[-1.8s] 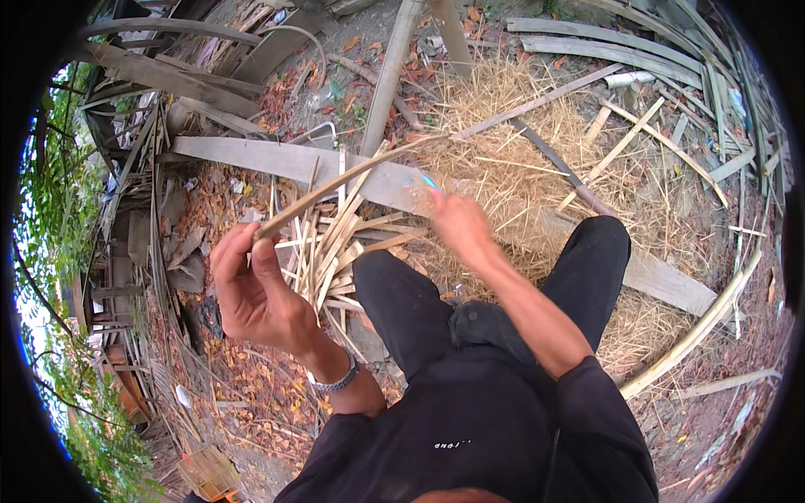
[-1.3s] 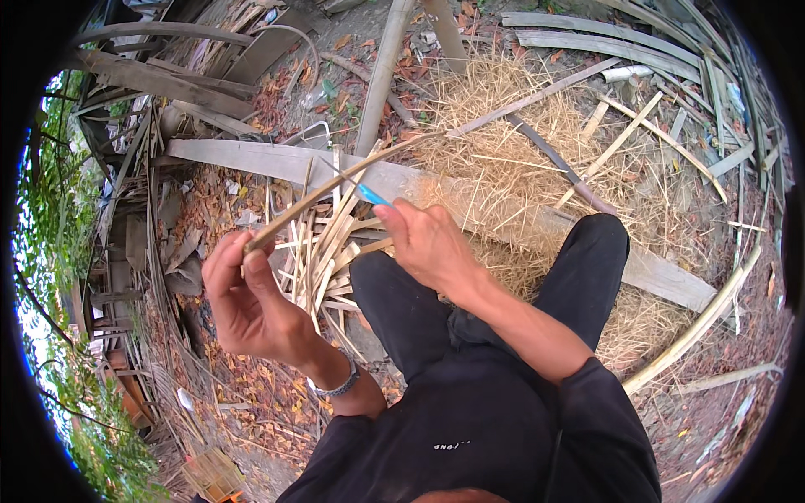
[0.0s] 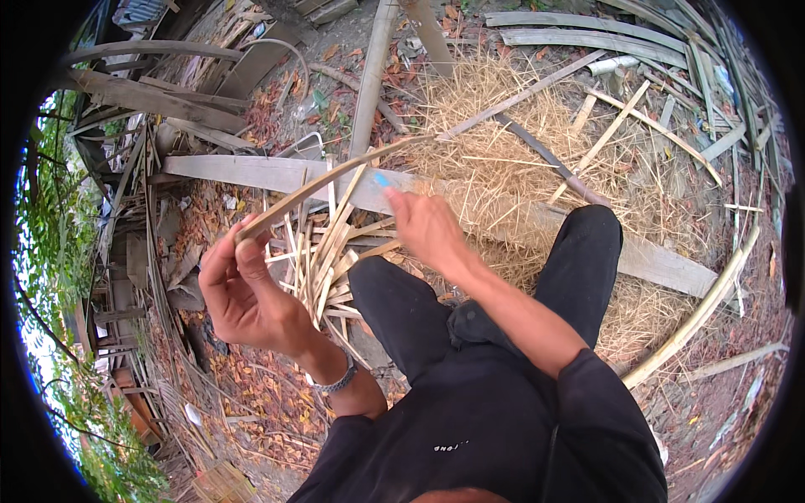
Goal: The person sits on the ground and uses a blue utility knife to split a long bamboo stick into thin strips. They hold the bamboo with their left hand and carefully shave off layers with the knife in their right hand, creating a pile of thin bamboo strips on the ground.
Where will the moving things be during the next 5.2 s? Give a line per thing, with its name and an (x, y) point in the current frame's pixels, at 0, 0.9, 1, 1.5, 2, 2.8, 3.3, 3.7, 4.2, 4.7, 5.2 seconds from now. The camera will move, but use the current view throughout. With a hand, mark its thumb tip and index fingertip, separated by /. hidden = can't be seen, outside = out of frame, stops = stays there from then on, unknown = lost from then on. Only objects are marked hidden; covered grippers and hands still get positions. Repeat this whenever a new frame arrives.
long bamboo strip: (327, 177) (337, 186) (346, 175) (326, 194) (230, 342) hidden hidden hidden hidden hidden (103, 377)
blue-handled knife: (381, 181) (393, 156) (413, 154) (398, 155) (403, 194) (407, 236) (393, 231) (448, 240) hidden (184, 405) (415, 238)
left hand: (241, 244)/(235, 235) (236, 258)/(231, 249) (234, 252)/(231, 240) (230, 264)/(224, 255) (109, 433)/(96, 418) unknown
right hand: (396, 193)/(412, 225) (401, 166)/(417, 192) (415, 158)/(429, 181) (397, 163)/(418, 172) (422, 200)/(423, 237) (424, 259)/(429, 278) (410, 245)/(424, 247) (460, 256)/(465, 276) unknown

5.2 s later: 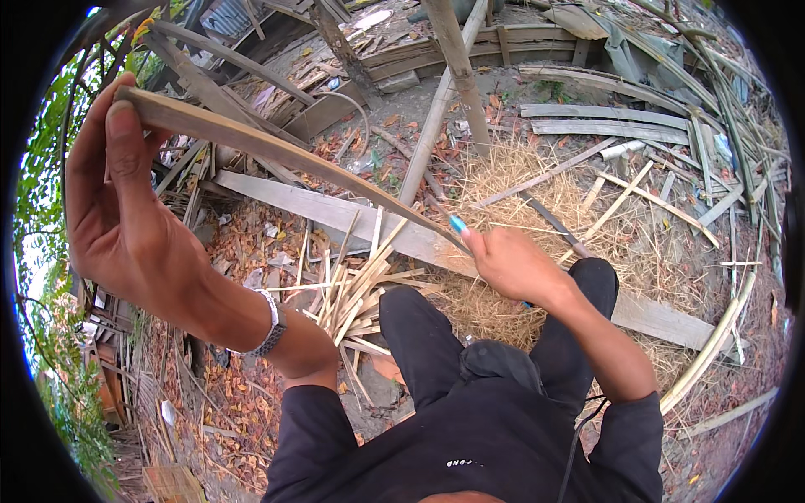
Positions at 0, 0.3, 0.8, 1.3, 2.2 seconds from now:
long bamboo strip: (314, 166) (304, 159) (317, 196) (308, 241) (310, 265)
blue-handled knife: (457, 223) (375, 192) (423, 236) (426, 264) (427, 269)
left hand: (122, 118)/(114, 93) (119, 118)/(120, 92) (93, 166)/(103, 129) (77, 255)/(86, 219) (83, 284)/(89, 257)
right hand: (468, 232)/(493, 269) (401, 215)/(427, 253) (435, 250)/(448, 277) (432, 279)/(436, 299) (436, 278)/(442, 288)

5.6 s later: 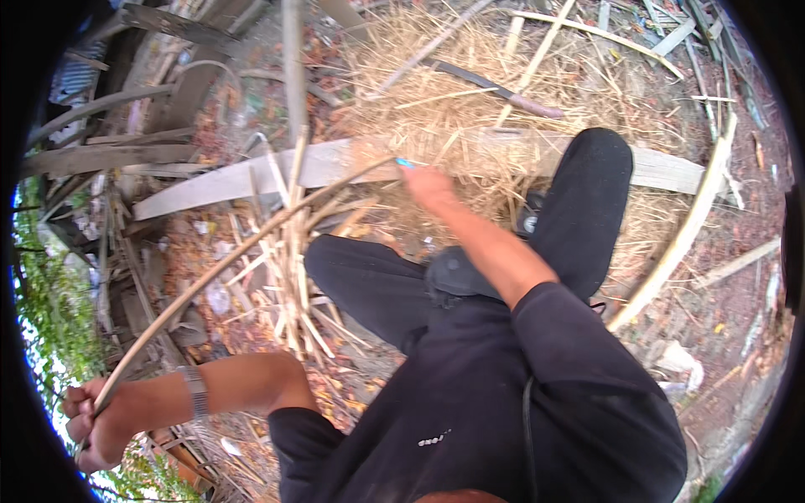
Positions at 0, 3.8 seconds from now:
blue-handled knife: (404, 162) (334, 194)
right hand: (399, 170)/(415, 182) (334, 197)/(358, 215)

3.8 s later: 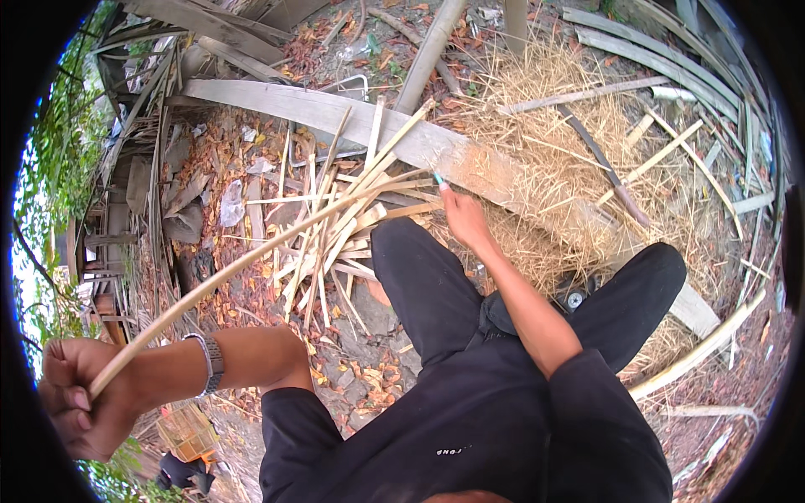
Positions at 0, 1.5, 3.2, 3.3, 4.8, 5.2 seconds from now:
long bamboo strip: hidden (274, 255) (274, 271) (274, 270) (695, 131) (624, 190)
blue-handled knife: (440, 182) (436, 189) (412, 200) (416, 199) (477, 225) (483, 241)
right hand: (443, 187)/(448, 214) (440, 188)/(446, 216) (419, 212)/(428, 233) (424, 208)/(434, 231) (474, 162)/(460, 171) (481, 177)/(466, 187)

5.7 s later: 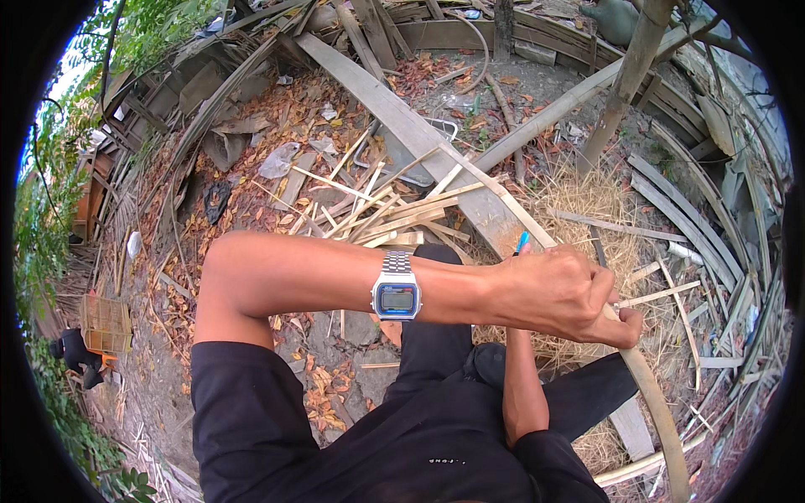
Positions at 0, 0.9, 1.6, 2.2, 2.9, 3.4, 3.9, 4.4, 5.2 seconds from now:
long bamboo strip: (551, 245) (450, 68) (370, 237) (475, 312) (534, 320) (514, 330) (516, 333) (481, 302) (481, 289)
blue-handled knife: (522, 240) (525, 210) (510, 210) (439, 331) (474, 360) (496, 305) (487, 301) (493, 267) (505, 234)
left hand: (606, 295)/(626, 304) (509, 110)/(498, 78) (37, 310)/(72, 288) unknown
right hand: (526, 254)/(511, 258) (506, 215)/(514, 209) (505, 234)/(500, 233) (465, 361)/(480, 365) (501, 383)/(506, 385) (500, 334)/(501, 354) (493, 323)/(496, 339) (499, 289)/(496, 310) (507, 254)/(504, 273)

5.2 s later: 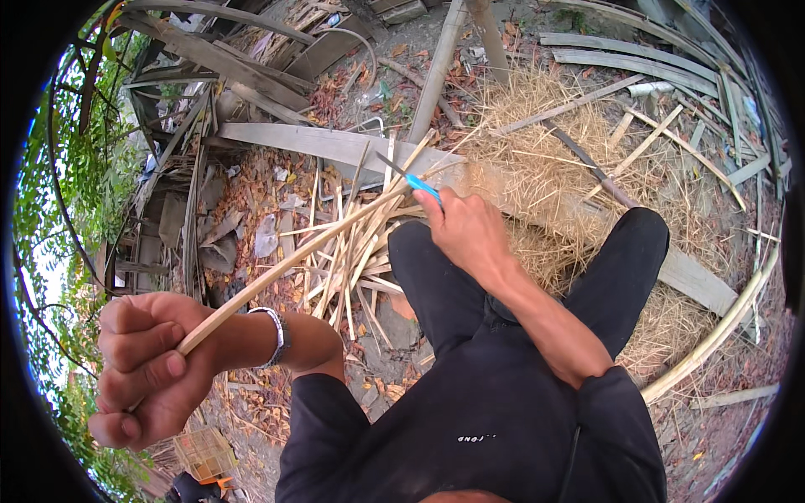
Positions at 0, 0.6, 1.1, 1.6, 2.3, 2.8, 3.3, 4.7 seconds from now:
long bamboo strip: (314, 244) (252, 277) (203, 311) (239, 404) (179, 290) (211, 221) (241, 231) (218, 229)
blue-handled knife: (416, 182) (400, 228) (290, 330) (429, 299) (329, 234) (368, 190) (371, 228) (512, 184)
left hand: (112, 418)/(130, 410) (94, 403)/(124, 378) (95, 413)/(131, 367) (123, 426)/(165, 385) unknown
right hand: (423, 197)/(445, 214) (414, 258)/(424, 273) (312, 371)/(362, 360) (441, 320)/(473, 326) (361, 281)/(417, 287) (393, 221)/(421, 254) (388, 250)/(418, 285) (515, 187)/(528, 211)

